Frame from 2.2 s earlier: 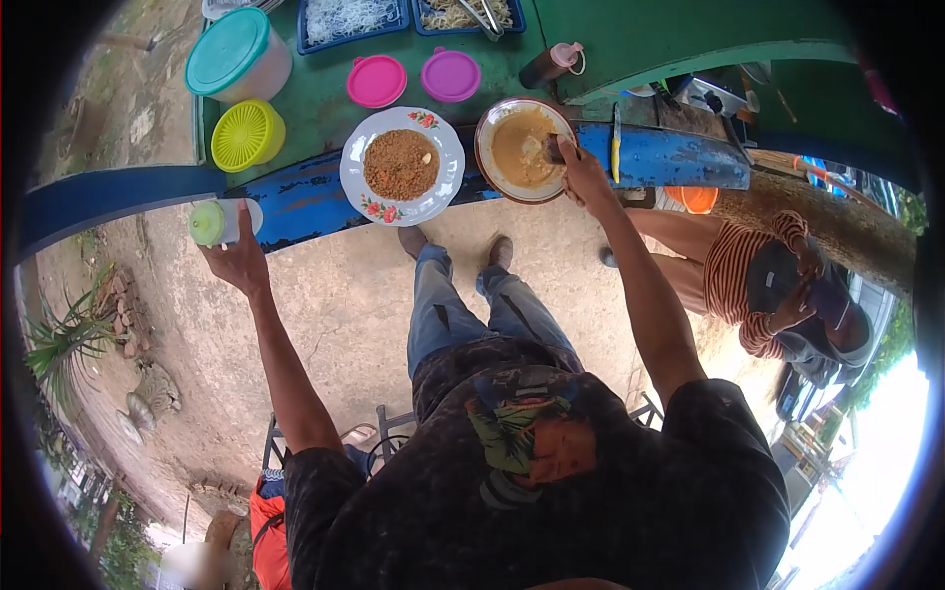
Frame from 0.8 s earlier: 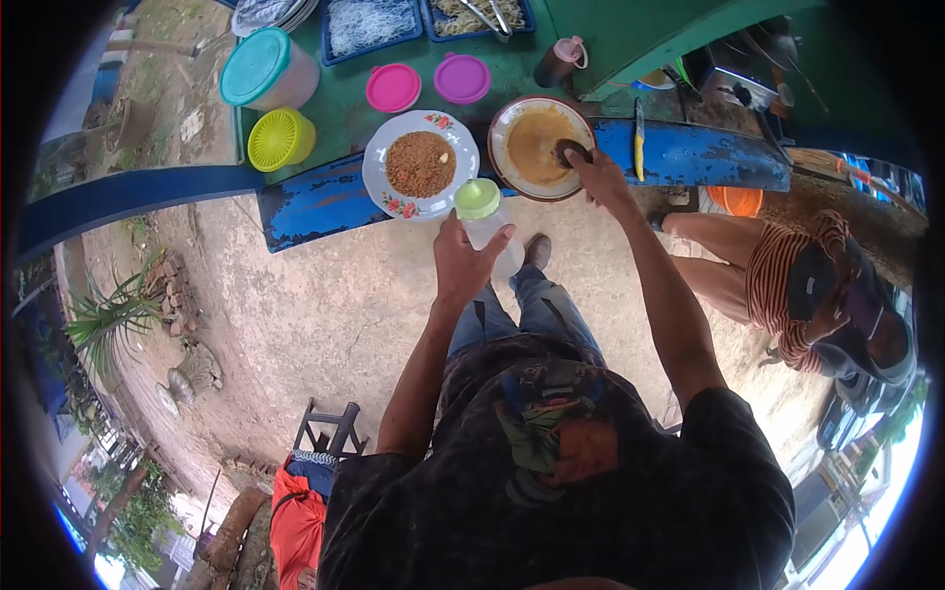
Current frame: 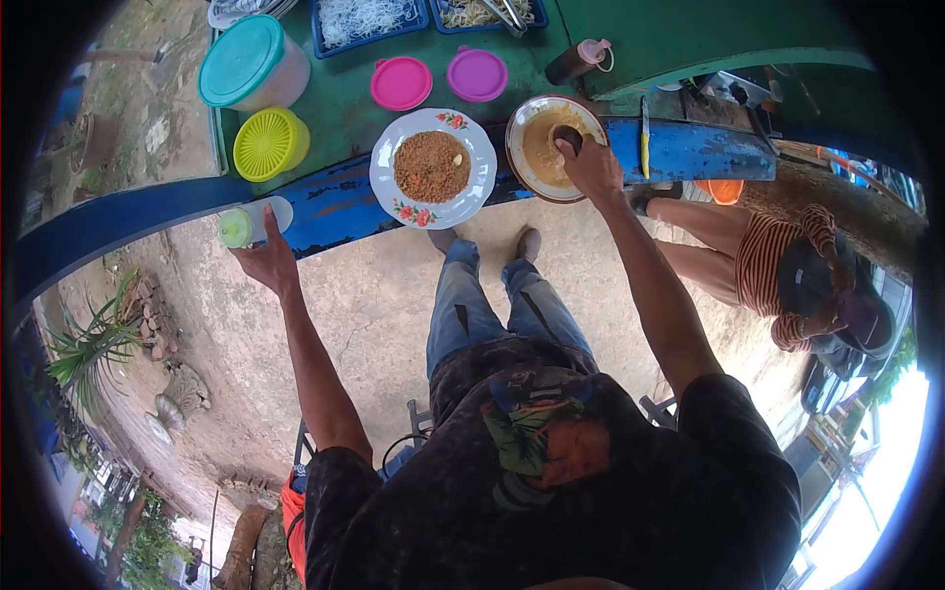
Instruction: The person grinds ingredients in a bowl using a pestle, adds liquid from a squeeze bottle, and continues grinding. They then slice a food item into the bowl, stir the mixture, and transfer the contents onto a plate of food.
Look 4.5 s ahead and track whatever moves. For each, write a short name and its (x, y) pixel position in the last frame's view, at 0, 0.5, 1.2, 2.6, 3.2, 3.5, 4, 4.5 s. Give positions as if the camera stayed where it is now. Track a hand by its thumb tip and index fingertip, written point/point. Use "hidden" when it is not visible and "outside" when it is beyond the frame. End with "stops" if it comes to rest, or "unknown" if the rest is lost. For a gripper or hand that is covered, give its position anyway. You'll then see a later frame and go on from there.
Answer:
left hand: (268, 208)/(233, 219) (523, 218)/(519, 209) (525, 177)/(533, 176) stops

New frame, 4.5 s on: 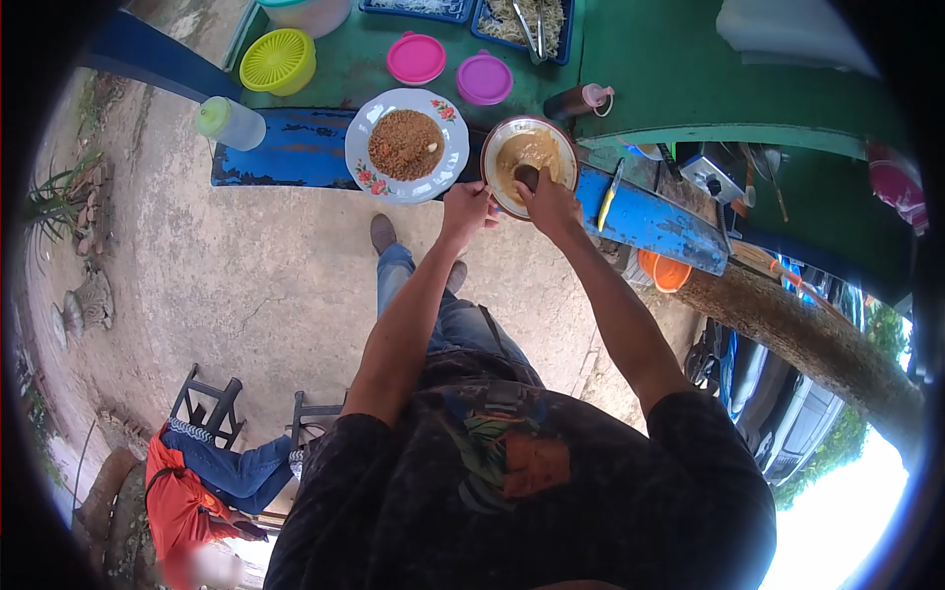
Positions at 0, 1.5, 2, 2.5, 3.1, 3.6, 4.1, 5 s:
dark brown pestle: (527, 177) (564, 186) (548, 172) (545, 175) (544, 175) (544, 170) (525, 164) (544, 172)
green plastic spatula: (667, 153) (702, 139) (703, 145) (592, 182) (558, 170) (551, 178) (549, 178) (559, 167)
left hand: (490, 181)/(497, 193) (580, 189)/(541, 197) (563, 184)/(531, 183) (543, 168)/(543, 188) (540, 170)/(542, 188) (539, 174)/(538, 190) (532, 172)/(505, 176) (523, 180)/(539, 165)
right hand: (516, 173)/(544, 168) (693, 162)/(694, 168) (694, 166)/(694, 165) (605, 218)/(610, 209) (572, 202)/(572, 191) (563, 209)/(562, 200) (561, 211)/(562, 197) (574, 202)/(574, 190)

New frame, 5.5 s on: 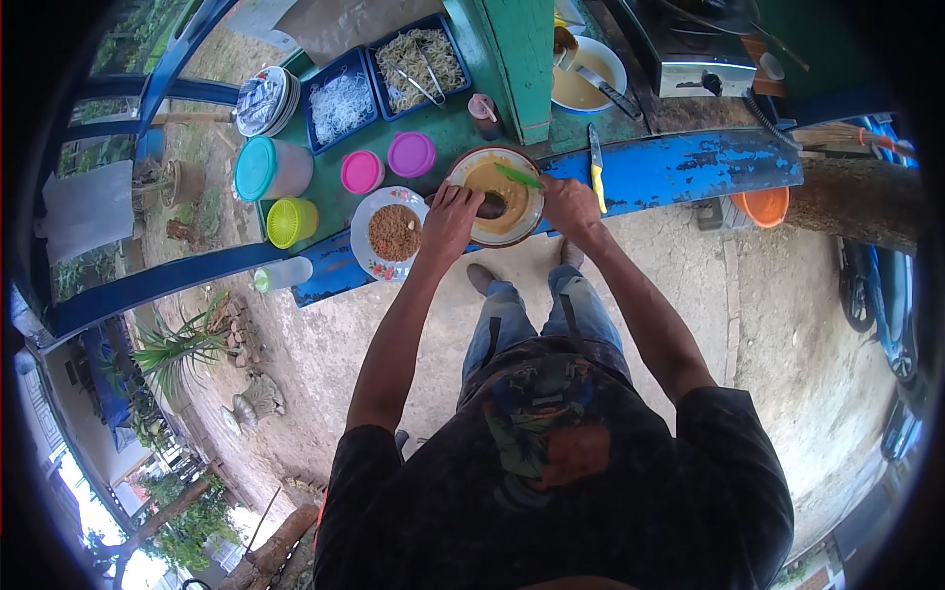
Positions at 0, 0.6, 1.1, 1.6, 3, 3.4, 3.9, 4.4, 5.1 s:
dark brown pestle: (486, 205) (480, 208) (485, 208) (470, 210) (387, 240) (384, 239) (383, 238) (382, 228) (386, 245)
green plastic spatula: (521, 177) (514, 196) (513, 191) (512, 193) (506, 198) stops
left hand: (465, 211)/(479, 197) (465, 217)/(474, 203) (466, 212)/(475, 201) (470, 233)/(459, 212) (367, 258)/(366, 261) (382, 240)/(371, 257) (378, 238)/(368, 257) (370, 264)/(375, 254) (366, 266)/(372, 255)
right hand: (549, 195)/(544, 185) (544, 217)/(536, 206) (539, 209)/(535, 201) (525, 209)/(533, 199) (378, 250)/(404, 233) (389, 250)/(398, 237) (381, 245)/(395, 233) (383, 245)/(401, 224) (379, 255)/(402, 240)

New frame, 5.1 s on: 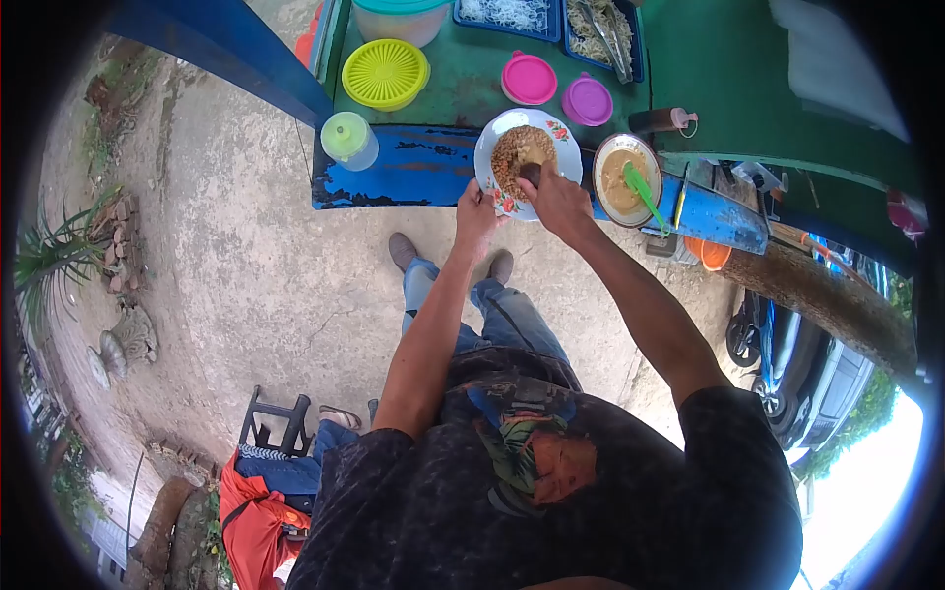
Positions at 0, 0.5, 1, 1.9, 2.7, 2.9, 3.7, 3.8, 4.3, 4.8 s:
dark brown pestle: (530, 174) (533, 159) (526, 168) (515, 157) (522, 141) (513, 161) (531, 147) (528, 150) (526, 161) (517, 171)
right hand: (520, 182)/(550, 178) (522, 163)/(552, 158) (515, 160)/(545, 158) (505, 166)/(534, 162) (509, 143)/(531, 147) (500, 170)/(530, 166) (520, 151)/(549, 149) (516, 155)/(543, 156) (515, 166)/(542, 163) (506, 182)/(535, 177)

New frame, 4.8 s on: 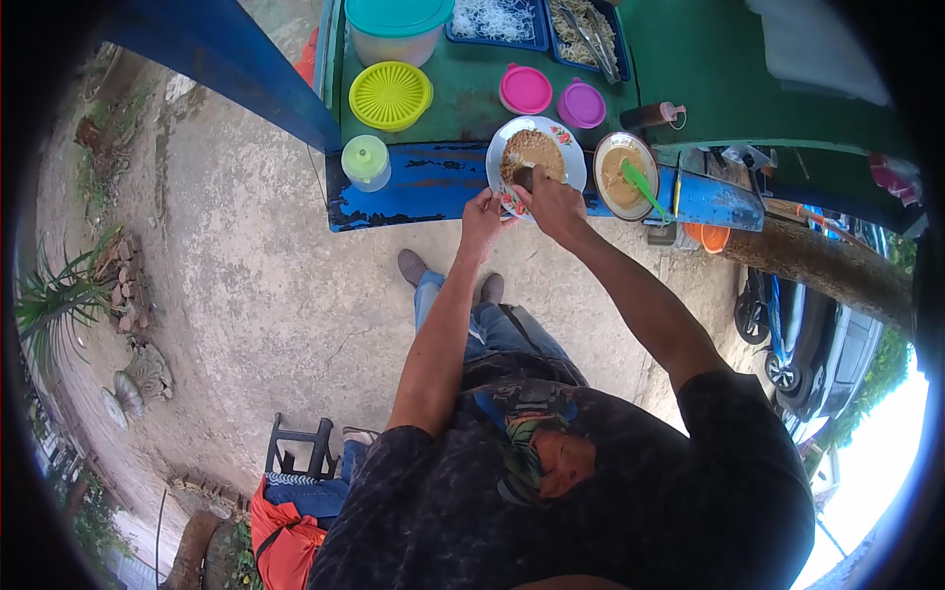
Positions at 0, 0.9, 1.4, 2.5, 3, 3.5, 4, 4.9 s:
dark brown pestle: (524, 178) (526, 175) (534, 168) (539, 167) (520, 153) (524, 173) stops
right hand: (515, 190)/(542, 183) (517, 176)/(546, 168) (524, 170)/(551, 173) (529, 183)/(549, 178) (513, 162)/(533, 166) (517, 179)/(540, 175) (517, 169)/(540, 164) (512, 176)/(537, 171)

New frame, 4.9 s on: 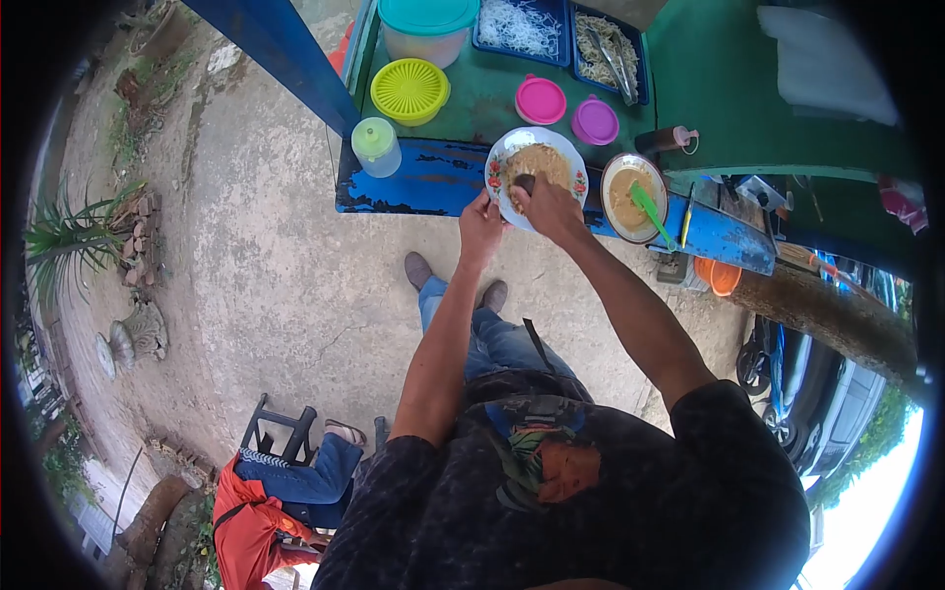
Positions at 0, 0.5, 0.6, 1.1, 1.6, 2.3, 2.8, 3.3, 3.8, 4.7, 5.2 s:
dark brown pestle: (524, 184) (523, 183) (525, 168) (529, 178) (524, 186) (547, 152) (527, 171) (517, 203) (525, 189) (520, 194) (526, 186)
left hand: (498, 199)/(508, 187) (497, 198)/(506, 185) (499, 204)/(507, 191) (488, 182)/(498, 175) (493, 201)/(504, 196) stops
right hand: (516, 180)/(542, 179) (514, 187)/(540, 185) (515, 172)/(541, 172) (520, 172)/(546, 168) (513, 190)/(539, 184) (540, 145)/(550, 176) (516, 183)/(544, 177) (509, 213)/(537, 199) (515, 196)/(540, 191) stops

